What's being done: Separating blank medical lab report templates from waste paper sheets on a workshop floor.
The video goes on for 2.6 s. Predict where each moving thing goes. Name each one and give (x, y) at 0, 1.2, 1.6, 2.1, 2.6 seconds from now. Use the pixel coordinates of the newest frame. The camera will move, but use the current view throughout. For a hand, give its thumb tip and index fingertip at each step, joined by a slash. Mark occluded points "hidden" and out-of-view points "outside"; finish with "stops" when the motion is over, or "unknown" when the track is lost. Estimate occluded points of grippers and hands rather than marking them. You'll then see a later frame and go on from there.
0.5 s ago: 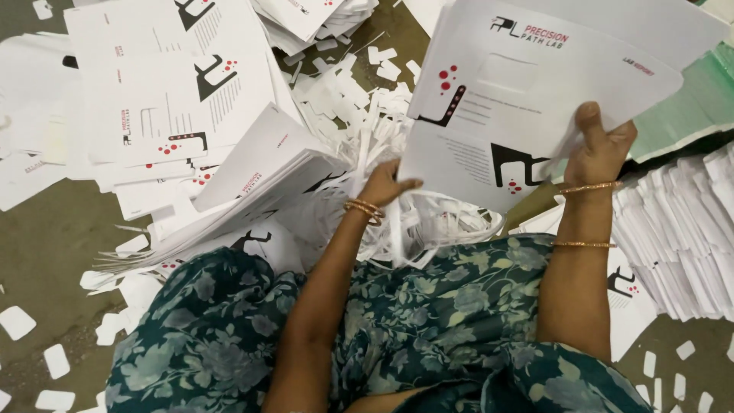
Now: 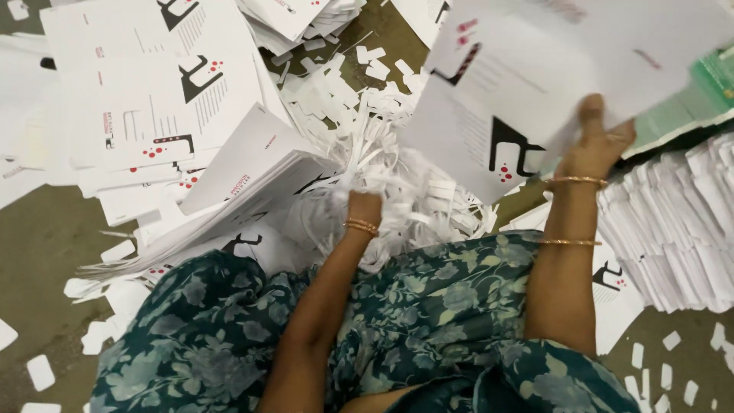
stack of printed lab report templates: (545, 80) (466, 114) (440, 139) (440, 143) (458, 106)
small rectangular paper window cutouts: (522, 48) (419, 111) (408, 136) (428, 151) hidden
left hand: (379, 203)/(379, 204) (385, 140)/(383, 110) (391, 153)/(394, 131) (392, 143)/(409, 139) (356, 147)/(382, 122)
right hand: (585, 97)/(607, 83) (527, 115)/(530, 94) (502, 117)/(499, 109) (498, 112)/(500, 106) (526, 106)/(523, 95)

